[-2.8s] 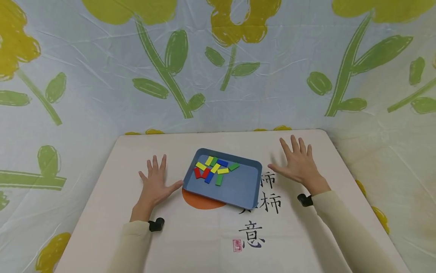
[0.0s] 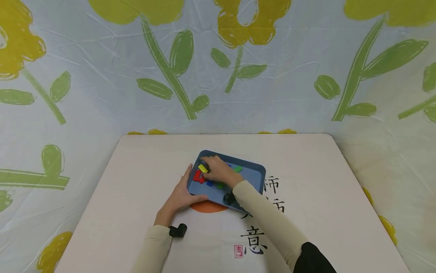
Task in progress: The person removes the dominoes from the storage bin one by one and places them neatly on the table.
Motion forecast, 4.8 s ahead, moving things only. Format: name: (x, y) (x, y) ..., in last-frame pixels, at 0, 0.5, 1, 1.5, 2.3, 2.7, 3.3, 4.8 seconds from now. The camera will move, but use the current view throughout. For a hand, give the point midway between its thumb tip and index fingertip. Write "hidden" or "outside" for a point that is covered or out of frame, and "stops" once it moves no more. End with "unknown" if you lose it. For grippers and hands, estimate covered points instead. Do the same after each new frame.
yellow domino: (203, 168) (202, 171) (202, 168) (202, 169) (203, 168) (205, 165) (224, 157) (266, 156)
right hand: (201, 167) (201, 171) (201, 170) (202, 174) (202, 170) (204, 167) (222, 157) (266, 156)

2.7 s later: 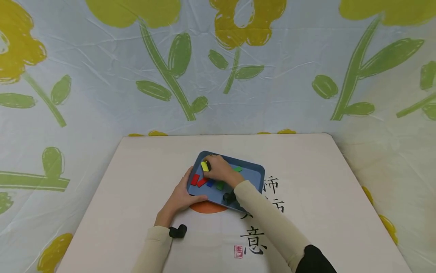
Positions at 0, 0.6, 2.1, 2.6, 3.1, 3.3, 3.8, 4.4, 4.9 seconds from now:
yellow domino: (204, 166) (223, 157) (265, 156) (267, 160) stops
right hand: (204, 167) (222, 158) (265, 157) (268, 160) (267, 160) (267, 158) (263, 153) (240, 157) (225, 178)

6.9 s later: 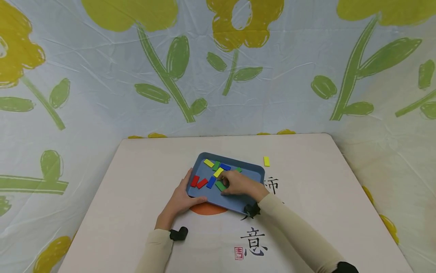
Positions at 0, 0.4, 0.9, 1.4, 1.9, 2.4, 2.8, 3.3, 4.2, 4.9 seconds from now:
green domino: (221, 186) (220, 183) (224, 175) (233, 166) (245, 157) (261, 153) (270, 158) (273, 161) stops
right hand: (219, 188) (220, 185) (224, 177) (232, 168) (245, 158) (261, 155) (271, 159) (274, 163) stops

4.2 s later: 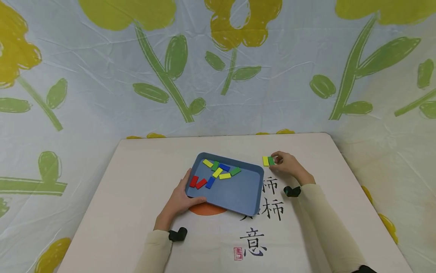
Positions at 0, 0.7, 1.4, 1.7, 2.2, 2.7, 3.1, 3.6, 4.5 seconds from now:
green domino: (236, 171) (236, 171) (236, 171) (236, 171) (236, 171) (236, 171) (232, 171) stops
right hand: (272, 162) (272, 162) (272, 161) (269, 158) (250, 160) (238, 172) (233, 173) (227, 172) (228, 173)

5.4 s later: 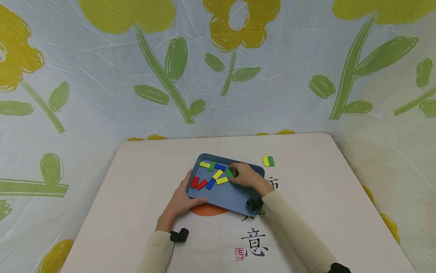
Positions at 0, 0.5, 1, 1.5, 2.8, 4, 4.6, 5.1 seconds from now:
green domino: (229, 173) (230, 172) (240, 165) (257, 157) (277, 160) stops
right hand: (229, 175) (230, 174) (241, 167) (257, 160) (278, 161) (277, 158) (254, 159) (232, 171)

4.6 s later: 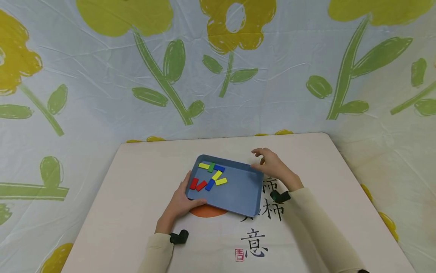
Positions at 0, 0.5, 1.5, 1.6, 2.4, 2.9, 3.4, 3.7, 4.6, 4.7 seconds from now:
yellow domino: (221, 181) (221, 181) (225, 180) (225, 180) (226, 180) (227, 179) (239, 168) (249, 164) (274, 159) (276, 160)
right hand: (252, 160) (230, 171) (225, 182) (225, 182) (225, 182) (227, 181) (239, 170) (249, 165) (276, 161) (277, 161)

